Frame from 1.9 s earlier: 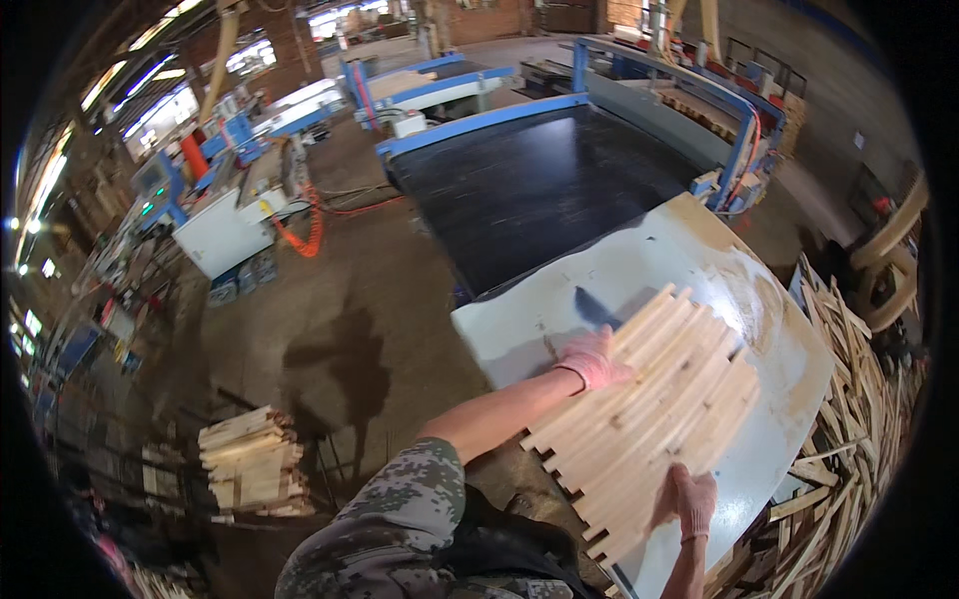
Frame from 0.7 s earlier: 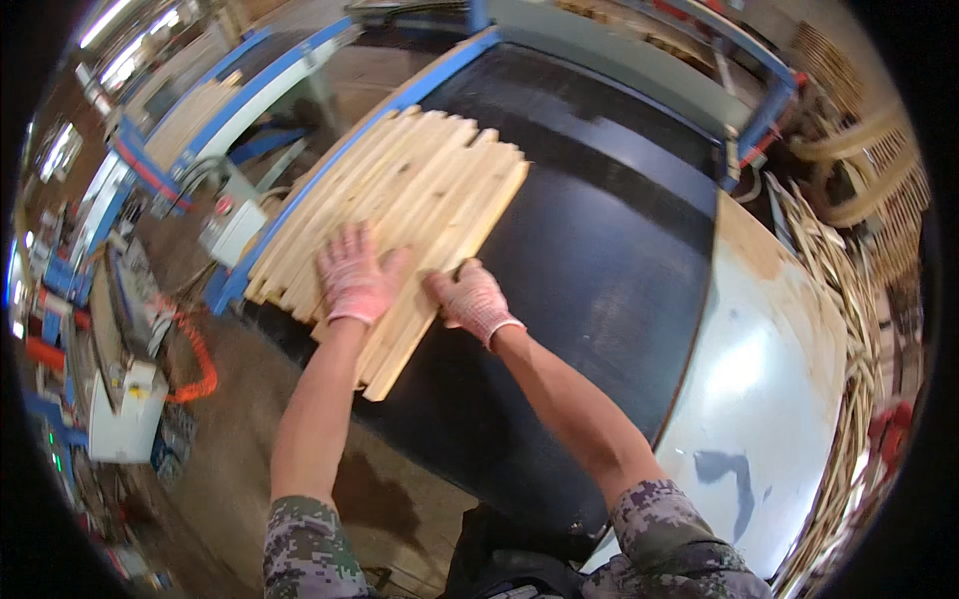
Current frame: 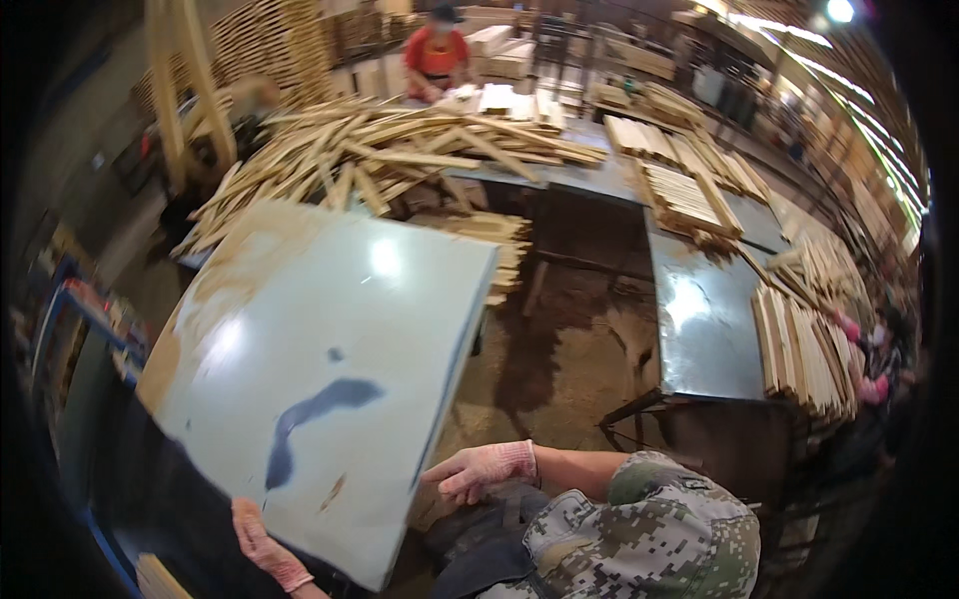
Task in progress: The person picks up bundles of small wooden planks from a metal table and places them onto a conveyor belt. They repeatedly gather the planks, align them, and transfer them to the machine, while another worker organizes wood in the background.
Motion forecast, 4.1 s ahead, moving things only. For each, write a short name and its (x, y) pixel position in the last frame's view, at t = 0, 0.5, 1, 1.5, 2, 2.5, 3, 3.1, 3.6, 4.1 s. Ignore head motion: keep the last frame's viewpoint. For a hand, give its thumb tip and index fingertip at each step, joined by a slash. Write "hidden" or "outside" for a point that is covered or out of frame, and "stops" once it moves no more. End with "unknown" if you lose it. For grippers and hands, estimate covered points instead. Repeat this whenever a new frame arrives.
left hand: (246, 517)/(240, 501) (541, 346)/(540, 342) (568, 273)/(564, 278) (578, 215)/(574, 221) (596, 176)/(589, 182) (608, 159)/(598, 161) (582, 131)/(567, 123) (582, 134)/(566, 124) (589, 135)/(576, 123) (590, 137)/(575, 122)
right hand: (442, 491)/(425, 483) (608, 390)/(600, 390) (625, 310)/(616, 319) (607, 218)/(602, 223) (634, 157)/(636, 163) (650, 165)/(661, 166) (643, 167)/(652, 163) (637, 158)/(647, 153) (594, 140)/(602, 136) (613, 145)/(617, 140)

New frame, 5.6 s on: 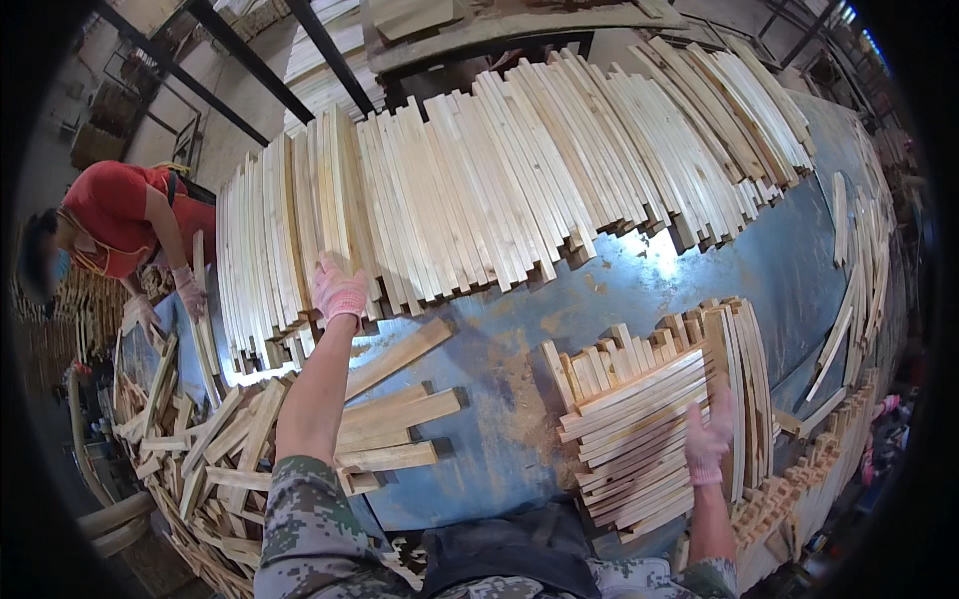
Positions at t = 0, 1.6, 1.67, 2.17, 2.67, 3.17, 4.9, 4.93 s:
bundle of wooden planks: (468, 195) (487, 248) (485, 246) (482, 248) (479, 256) (445, 308) outside outside
few loose wooden strips: (722, 386) (745, 360) (745, 360) (745, 360) (745, 360) hidden hidden hidden
left hand: (356, 275)/(322, 254) (418, 328)/(398, 332) (414, 318)/(396, 323) (412, 303)/(405, 300) (410, 315)/(406, 305) (387, 423)/(374, 385) outside outside
right hand: (695, 408)/(720, 379) (592, 296)/(594, 281) (585, 287)/(593, 284) (575, 238)/(593, 260) (575, 273)/(580, 270) (605, 339)/(606, 330) outside outside

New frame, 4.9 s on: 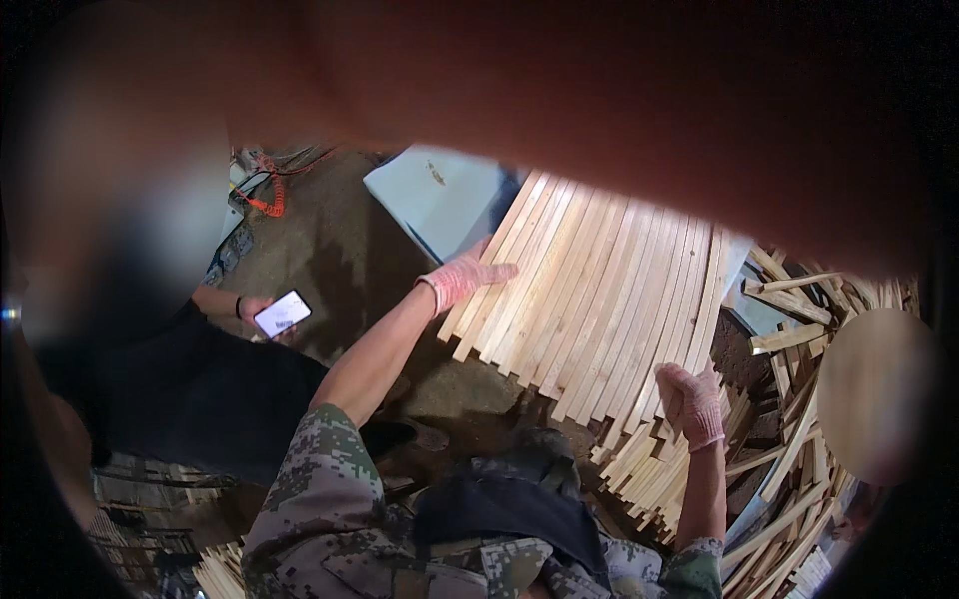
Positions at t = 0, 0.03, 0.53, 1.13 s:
bundle of wooden planks: (596, 292) (598, 294) (566, 227) (564, 229)
left hand: (518, 271)/(501, 242) (518, 263)/(499, 235) (510, 202)/(467, 175) (502, 202)/(466, 178)
right hand: (673, 366)/(684, 348) (669, 363)/(682, 343) (610, 308)/(658, 305) (614, 300)/(659, 304)

